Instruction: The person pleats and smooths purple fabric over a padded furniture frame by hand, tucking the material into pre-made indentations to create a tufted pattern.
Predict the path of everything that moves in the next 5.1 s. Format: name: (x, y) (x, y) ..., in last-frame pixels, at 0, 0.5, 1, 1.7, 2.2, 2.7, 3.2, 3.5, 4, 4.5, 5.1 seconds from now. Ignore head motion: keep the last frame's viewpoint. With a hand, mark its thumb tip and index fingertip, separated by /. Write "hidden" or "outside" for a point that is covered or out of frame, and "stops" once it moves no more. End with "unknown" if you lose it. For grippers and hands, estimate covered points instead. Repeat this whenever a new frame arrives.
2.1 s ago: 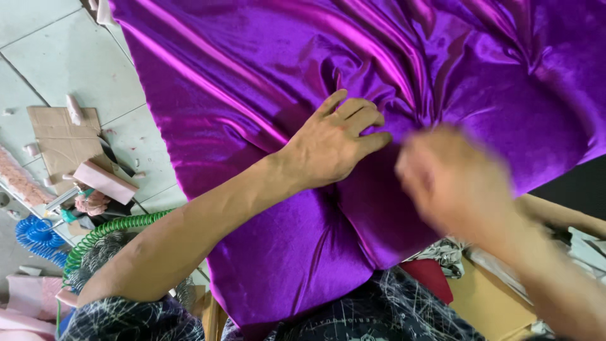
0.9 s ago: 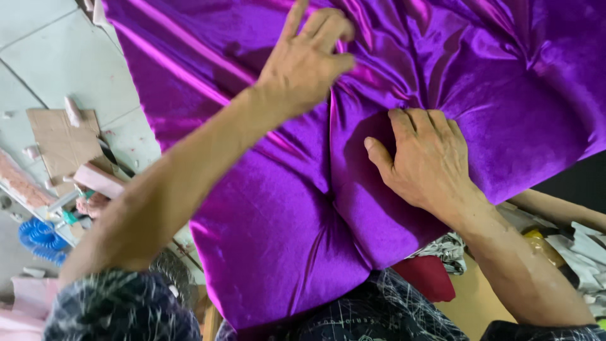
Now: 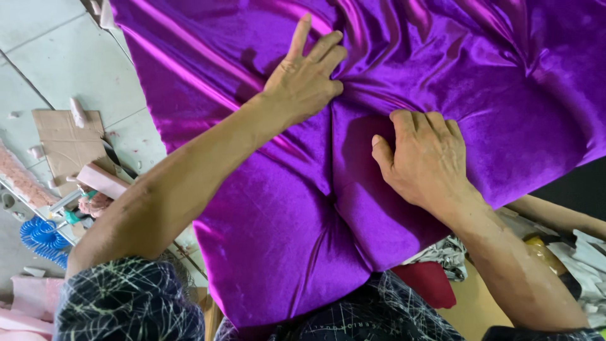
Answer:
purple velvet fabric: (365, 112) (368, 110) (378, 123) (444, 75) (452, 78) (429, 78) (431, 67) (444, 55) (447, 53) (450, 61) (438, 64)
left hand: (318, 93)/(328, 93) (297, 41)/(321, 50) (285, 86)/(307, 80) (321, 83)/(325, 75) (424, 144)/(427, 104) (433, 126)/(420, 111) (443, 36)/(417, 49) (456, 87)/(442, 95) (444, 38)/(441, 64) (503, 88)/(461, 82) (443, 80)/(422, 92)
right hand: (377, 139)/(397, 121) (333, 110)/(337, 83) (397, 3)/(403, 1) (492, 154)/(458, 142) (455, 112)/(428, 110) (435, 62)/(408, 63) (420, 30)/(401, 34) (414, 23)/(405, 28) outside/(415, 17) (459, 68)/(434, 70) (438, 63)/(427, 64)

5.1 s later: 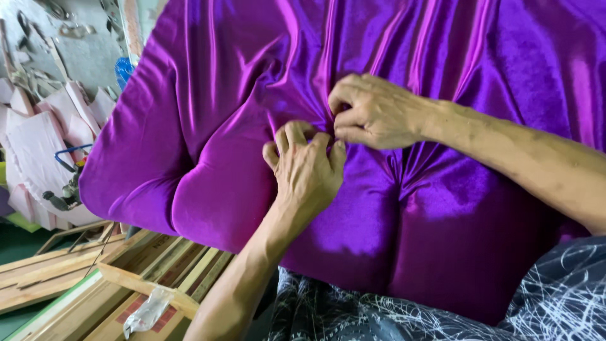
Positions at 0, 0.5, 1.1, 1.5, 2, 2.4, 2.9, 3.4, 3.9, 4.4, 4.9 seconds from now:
purple velvet fabric: (346, 137) (342, 138) (343, 139) (351, 139) (356, 137) (349, 148) (319, 144) (312, 141) (313, 136) (311, 132) (310, 139)
left hand: (339, 153)/(324, 152) (320, 170)/(312, 165) (336, 143)/(327, 147) (314, 168)/(307, 169) (350, 148)/(341, 150) (326, 109)/(334, 110) (269, 151)/(287, 167) (281, 123)/(288, 135) (278, 122)/(285, 135) (265, 93)/(276, 98) (261, 104)/(280, 111)
right hand: (335, 135)/(338, 131) (359, 98)/(363, 98) (358, 95)/(365, 92) (362, 93)/(368, 92) (363, 90)/(367, 91) (372, 70)/(370, 69) (288, 167)/(305, 168) (262, 166)/(282, 162) (265, 152)/(282, 150) (265, 149)/(282, 156) (273, 174)/(291, 180)

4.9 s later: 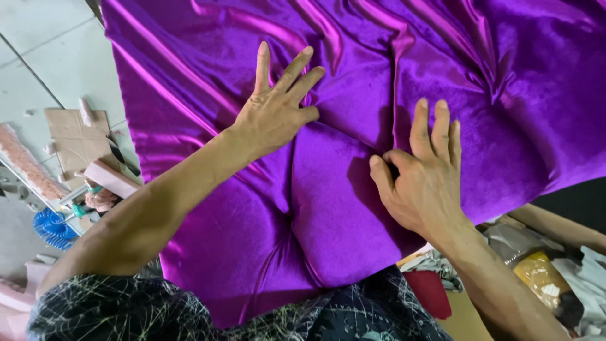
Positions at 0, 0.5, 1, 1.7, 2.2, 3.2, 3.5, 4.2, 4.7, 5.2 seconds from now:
purple velvet fabric: (355, 123) (348, 123) (345, 119) (340, 122) (332, 132) (364, 121) (425, 100) (454, 78) (422, 77) (417, 76)
left hand: (290, 122)/(313, 116) (333, 130)/(350, 136) (271, 95)/(300, 99) (248, 111)/(273, 118) (228, 180)/(250, 181) (149, 127)/(137, 109) (245, 143)/(265, 126) (426, 81)/(463, 83) (426, 74)/(444, 81) (380, 44)/(395, 45)
right hand: (374, 162)/(387, 158) (356, 155)/(371, 144) (339, 150)/(349, 134) (292, 110)/(304, 118) (286, 121)/(299, 115) (304, 32)/outside outside (484, 139)/(488, 93) (465, 101)/(478, 85) (466, 95)/(477, 83)

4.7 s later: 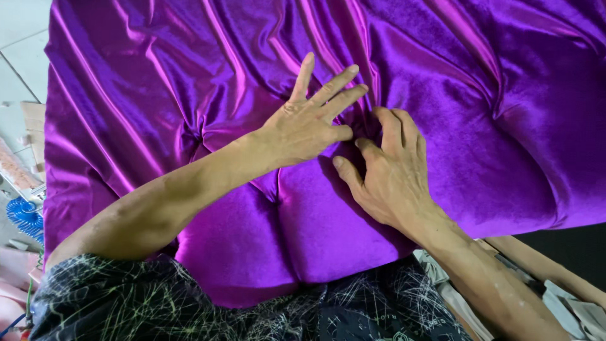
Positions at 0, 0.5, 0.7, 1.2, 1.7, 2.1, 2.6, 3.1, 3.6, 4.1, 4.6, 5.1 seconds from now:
purple velvet fabric: (322, 128) (318, 126) (314, 129) (315, 126) (317, 128) (312, 128) (306, 136) (288, 144) (324, 139) (373, 115) (384, 115) (369, 114)
left hand: (326, 125)/(341, 134) (285, 92)/(299, 95) (329, 121)/(337, 133) (289, 115)/(313, 116) (275, 72)/(299, 85) (296, 115)/(316, 114) (274, 60)/(297, 64) (202, 122)/(238, 113) (261, 150)/(289, 122) (424, 128)/(402, 117) (409, 134)/(385, 123) (397, 128)/(370, 124)
right hand: (338, 162)/(359, 145) (339, 157)/(359, 143) (342, 152)/(357, 136) (348, 151)/(355, 142) (345, 155)/(357, 144) (346, 153)/(355, 143) (301, 249)/(280, 197) (261, 121)/(255, 67) (406, 188)/(381, 169) (384, 84)/(375, 80) (412, 102)/(390, 99) (390, 94)/(369, 89)

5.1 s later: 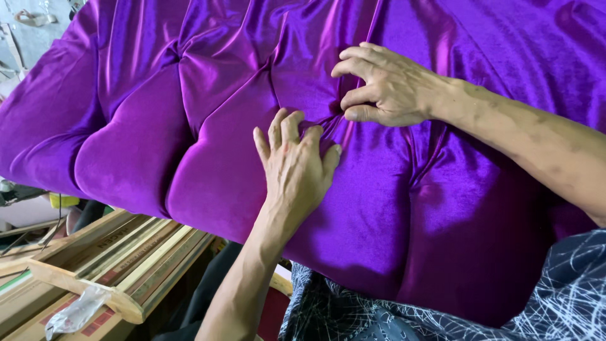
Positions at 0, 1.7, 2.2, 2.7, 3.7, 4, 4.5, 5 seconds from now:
purple velvet fabric: (331, 128) (344, 132) (337, 142) (309, 124) (299, 115) (291, 108) (310, 112) (311, 114)
left hand: (337, 150)/(320, 134) (386, 82)/(374, 71) (283, 139)/(297, 151) (306, 111)/(325, 138) (324, 65)/(346, 73) (309, 94)/(334, 100) (359, 117)/(388, 126) (376, 112)/(391, 125)
right hand: (347, 117)/(343, 106) (370, 58)/(364, 48) (404, 48)/(402, 50) (266, 198)/(291, 169) (313, 151)/(343, 111) (376, 127)/(425, 101) (337, 159)/(390, 144) (362, 145)/(394, 149)

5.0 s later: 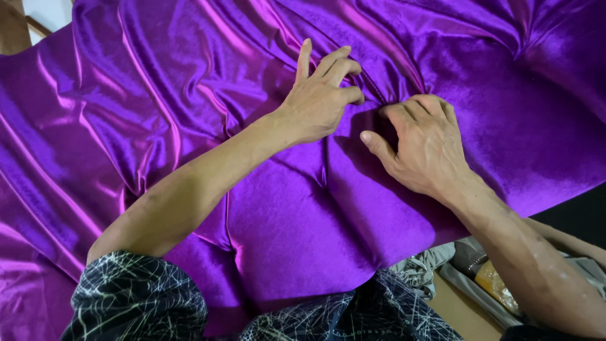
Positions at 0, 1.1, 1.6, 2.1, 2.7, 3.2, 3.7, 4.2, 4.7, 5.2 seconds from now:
purple velvet fabric: (294, 147) (298, 149) (300, 150) (293, 152) (295, 150) (281, 152) (287, 149) (288, 151) (339, 135) (346, 131)
left hand: (340, 102)/(358, 101) (362, 108)/(379, 106) (327, 93)/(337, 93) (358, 113)/(375, 115) (309, 60)/(329, 56) (345, 100)/(364, 103) (314, 99)/(325, 96) (278, 93)/(302, 81) (357, 131)/(326, 117) (335, 109)/(320, 111)
right hand: (365, 135)/(386, 117) (393, 133)/(411, 116) (399, 129)/(424, 130) (386, 129)/(402, 115) (366, 150)/(369, 119) (382, 114)/(390, 102) (390, 117)/(403, 116) (340, 108)/(320, 88) (327, 96)/(307, 83) (321, 97)/(303, 96)

